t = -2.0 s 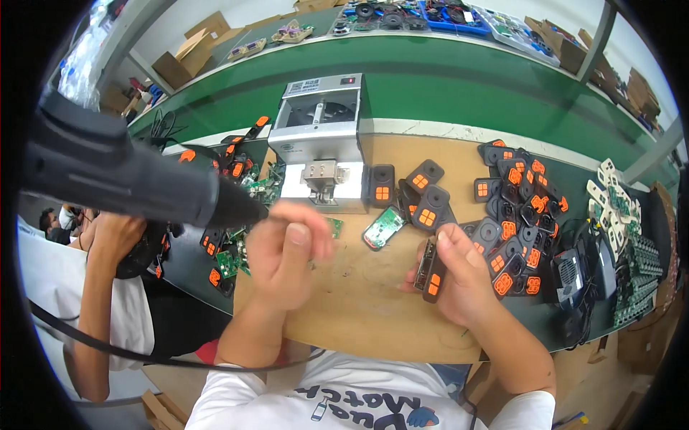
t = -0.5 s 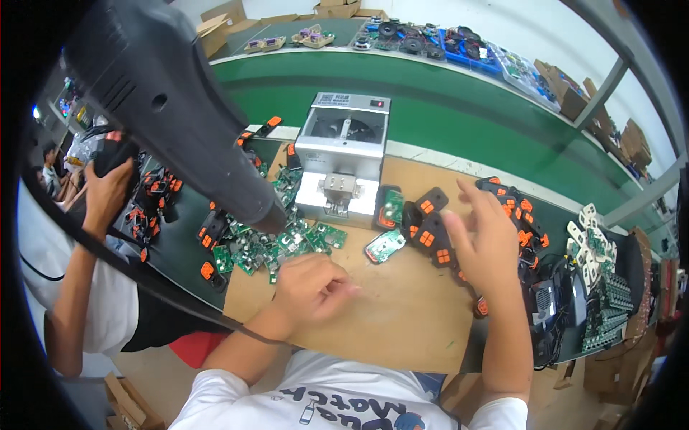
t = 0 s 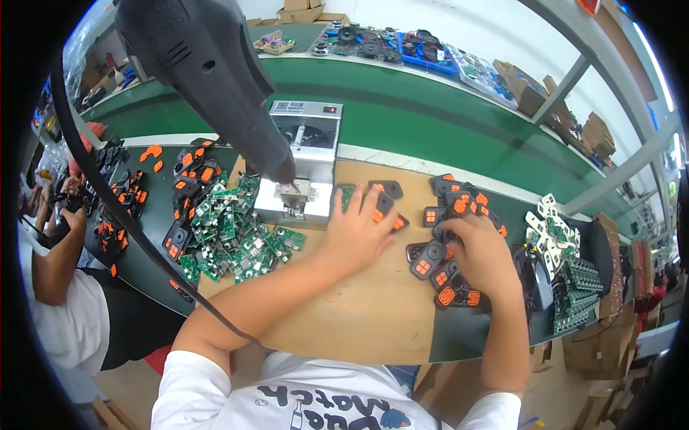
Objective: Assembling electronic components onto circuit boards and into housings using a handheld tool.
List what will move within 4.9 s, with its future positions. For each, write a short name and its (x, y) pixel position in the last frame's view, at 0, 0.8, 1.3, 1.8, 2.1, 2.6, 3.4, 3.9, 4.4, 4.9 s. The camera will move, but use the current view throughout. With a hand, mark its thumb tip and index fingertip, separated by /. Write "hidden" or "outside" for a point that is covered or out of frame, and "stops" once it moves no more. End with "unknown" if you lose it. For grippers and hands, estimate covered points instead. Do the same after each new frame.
black housing with orange buttons: (381, 207) (379, 184) stops
black housing with orange buttons: hidden hidden (386, 272) (378, 265) (383, 260) (378, 263) (348, 273) (354, 265) (349, 266) (355, 271)
green circuit board: hidden hidden hidden hidden (212, 185) (350, 299) (354, 296) (356, 287) (356, 287) (365, 284)
left hand: (392, 242)/(397, 211) (219, 149)/(222, 145) (222, 155)/(222, 148) (215, 206)/(227, 187) (207, 202)/(211, 176) (349, 318)/(352, 293) (359, 313)/(328, 294) (355, 294)/(342, 268) (348, 291)/(345, 267) (237, 274)/(212, 220)
right hand: (458, 244)/(452, 227) (432, 225)/(438, 216) (390, 269)/(400, 257) (386, 253)/(384, 252) (402, 247)/(382, 244) (393, 246)/(384, 248) (368, 276)/(353, 269) (367, 284)/(360, 266) (360, 294)/(363, 268) (379, 276)/(379, 254)

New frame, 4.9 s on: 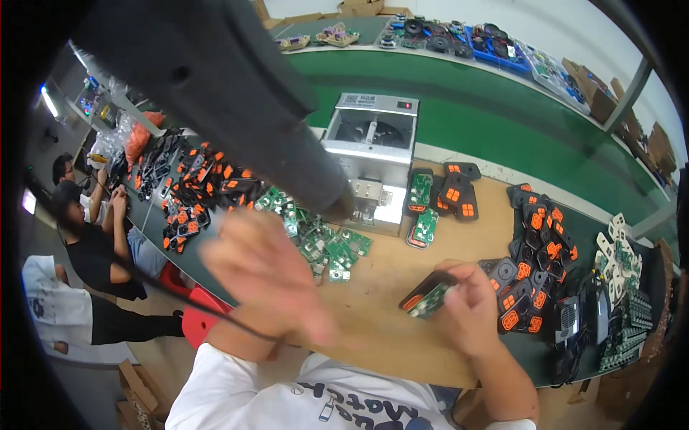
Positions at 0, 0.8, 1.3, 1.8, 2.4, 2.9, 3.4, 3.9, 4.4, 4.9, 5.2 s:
dark gray electric screwdriver: (221, 91) (248, 259) (314, 288) (334, 294) (222, 65) (222, 65) (222, 65) (222, 65) (222, 65) (222, 65) (304, 57)
black housing with orange buttons: (425, 292) (426, 300) (427, 300) (433, 299) (455, 239) stops
black housing with orange buttons: hidden hidden hidden hidden hidden (485, 280) (445, 290) (427, 299) (411, 284) (429, 286) (438, 305)
green circuit board: hidden hidden hidden hidden (365, 252) (365, 252) (410, 290) (436, 285) (446, 310) (439, 305) (438, 310)
left hand: (290, 292)/(264, 229) (216, 338)/(365, 285) (337, 367)/(418, 301) (378, 363)/(420, 308) (337, 266)/(340, 231) (350, 265)/(354, 250) (397, 286)/(393, 266) (415, 289)/(431, 274) (421, 296)/(408, 262) (420, 307)/(404, 287) (267, 146)/(271, 73)
right hand: (446, 294)/(450, 270) (446, 266)/(409, 288) (447, 267)/(406, 291) (450, 266)/(414, 291) (488, 263)/(502, 229) (482, 283)/(492, 263) (432, 307)/(470, 286) (440, 285)/(424, 273) (428, 299)/(426, 270) (440, 299)/(443, 283) (454, 280)/(434, 284)

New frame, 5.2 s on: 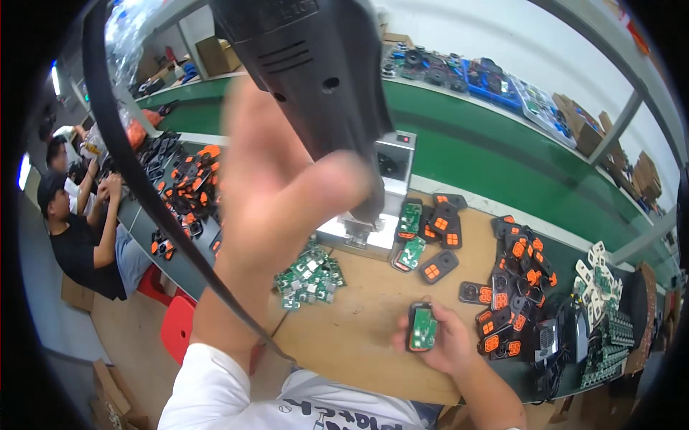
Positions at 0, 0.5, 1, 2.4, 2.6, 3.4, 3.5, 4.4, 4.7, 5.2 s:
dark gray electric screwdriver: (318, 86) (329, 159) (280, 339) (220, 193) (219, 176) (273, 117) stops
black housing with orange buttons: (421, 327) (420, 327) (406, 332) (430, 319) (435, 321) (466, 270) stops
black housing with orange buttons: hidden hidden hidden hidden hidden (475, 300) (478, 302) (417, 325) (430, 295) (414, 324)
green circuit board: hidden hidden hidden hidden hidden (333, 280) (334, 279) (425, 303) (429, 306) (414, 330)
left hand: (306, 177)/(301, 107) (284, 162)/(371, 196) (397, 359)/(415, 342) (360, 277)/(391, 260) (347, 283)/(372, 291) (329, 293)/(335, 267) (331, 292)/(338, 265) (404, 315)/(418, 306) (400, 332)/(411, 319) (404, 339)/(410, 310)
right hand: (438, 303)/(418, 306) (451, 291)/(411, 315) (439, 292)/(397, 323) (446, 297)/(442, 297) (450, 299)/(446, 303) (480, 309)/(492, 293) (480, 308)/(492, 295) (437, 303)/(411, 299) (432, 306)/(421, 285) (416, 341)/(428, 320)

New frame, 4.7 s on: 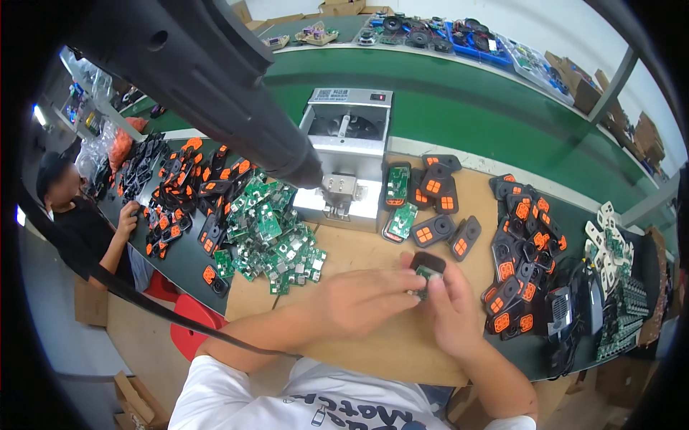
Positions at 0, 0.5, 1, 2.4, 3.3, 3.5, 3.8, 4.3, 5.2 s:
dark gray electric screwdriver: (210, 81) (210, 81) (210, 81) (280, 280) (305, 288) (262, 199) (167, 62) stops
black housing with orange buttons: (427, 267) (411, 301) (417, 294) (412, 300) (415, 297) (411, 282) (438, 265) (429, 223) (429, 223)
green circuit board: (426, 279) (410, 308) (419, 308) (412, 302) (415, 299) (406, 282) hidden hidden hidden
black housing with orange buttons: hidden hidden hidden hidden hidden hidden (506, 189) (515, 192) (465, 271)
green circuit board: hidden hidden hidden hidden hidden hidden hidden (317, 252) (395, 281)
left hand: (396, 311)/(406, 296) (400, 319)/(403, 286) (400, 326)/(382, 270) (260, 373)/(373, 252) (278, 372)/(385, 271) (247, 295)/(370, 172) (315, 265)/(309, 231) (327, 278)/(327, 263) (399, 291)/(400, 282)
right hand: (430, 280)/(416, 256) (413, 320)/(426, 296) (421, 308)/(439, 290) (441, 263)/(395, 286) (438, 262)/(402, 283) (442, 253)/(406, 264) (449, 255)/(444, 245) (515, 193)/(519, 179) (497, 241)/(454, 239)

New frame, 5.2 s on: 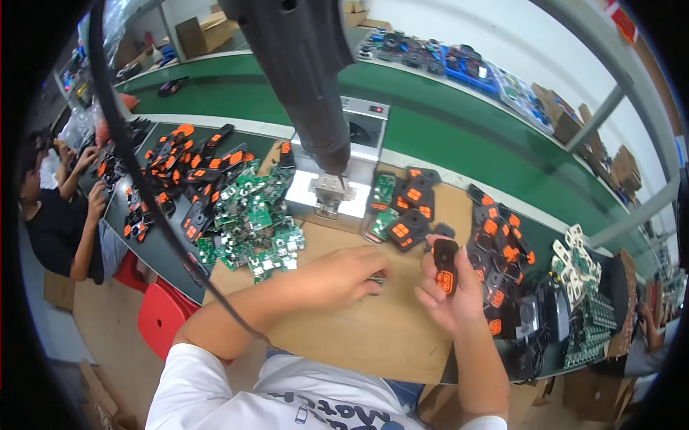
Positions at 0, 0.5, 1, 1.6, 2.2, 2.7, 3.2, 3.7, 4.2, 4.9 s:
dark gray electric screwdriver: (299, 70) (299, 70) (299, 70) (299, 70) (299, 70) (316, 88) (253, 246) (312, 274) (320, 245) (213, 67)
black housing with orange buttons: (445, 267) (405, 273) (397, 272) (398, 281) (391, 289) (405, 288) (387, 294) (386, 294) (387, 295) (367, 384)
green circuit board: (376, 278) (401, 289) (394, 288) (400, 291) (395, 299) (404, 289) (387, 296) (388, 295) (389, 298) hidden
left hand: (379, 288)/(380, 280) (395, 302)/(395, 289) (390, 305)/(380, 292) (391, 310)/(395, 274) (350, 305)/(299, 235) (355, 83)/(356, 116) (212, 316)/(366, 262) (326, 336)/(395, 281) (333, 306)/(398, 276) (372, 273)/(421, 297)
right hand: (471, 246)/(433, 242) (412, 278)/(405, 267) (404, 298)/(401, 267) (401, 299)/(409, 276) (416, 283)/(413, 276) (428, 258)/(398, 269) (408, 262)/(374, 282) (407, 263)/(375, 283) (405, 263)/(373, 280) (360, 395)/(356, 373)

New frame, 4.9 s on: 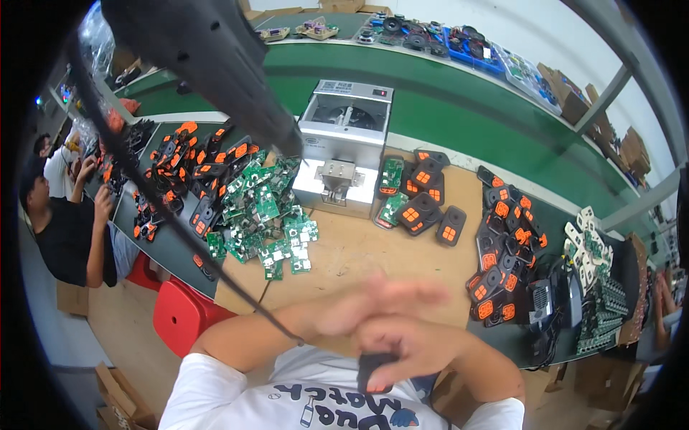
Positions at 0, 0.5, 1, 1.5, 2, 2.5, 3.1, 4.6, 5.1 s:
dark gray electric screwdriver: (215, 59) (215, 59) (215, 59) (215, 59) (215, 59) (215, 59) (215, 59) (297, 101) (280, 257)
black housing with orange buttons: (377, 373) (424, 174) stops
black housing with orange buttons: (491, 177) (488, 179) (459, 161) (450, 186) stops
black housing with orange buttons: hidden hidden hidden (494, 180) (440, 238) (409, 253) (403, 266) (405, 287) (398, 292)
green circuit board: hidden hidden hidden hidden (314, 263) (401, 275) (413, 275) (406, 288) (397, 295)
left hand: (376, 261)/(428, 282) (299, 272)/(300, 264) (312, 292)/(311, 275) (279, 254)/(282, 232) (305, 270)/(313, 256) (401, 270)/(391, 252) (405, 282)/(401, 248) (319, 110)/(335, 126) (272, 339)/(379, 279)
right hand: (369, 384)/(365, 363) (493, 165)/(501, 178) (451, 137)/(461, 152) (491, 195)/(504, 180) (438, 241)/(435, 223) (417, 271)/(411, 247) (414, 281)/(418, 257) (430, 252)/(387, 270) (417, 253)/(381, 286)

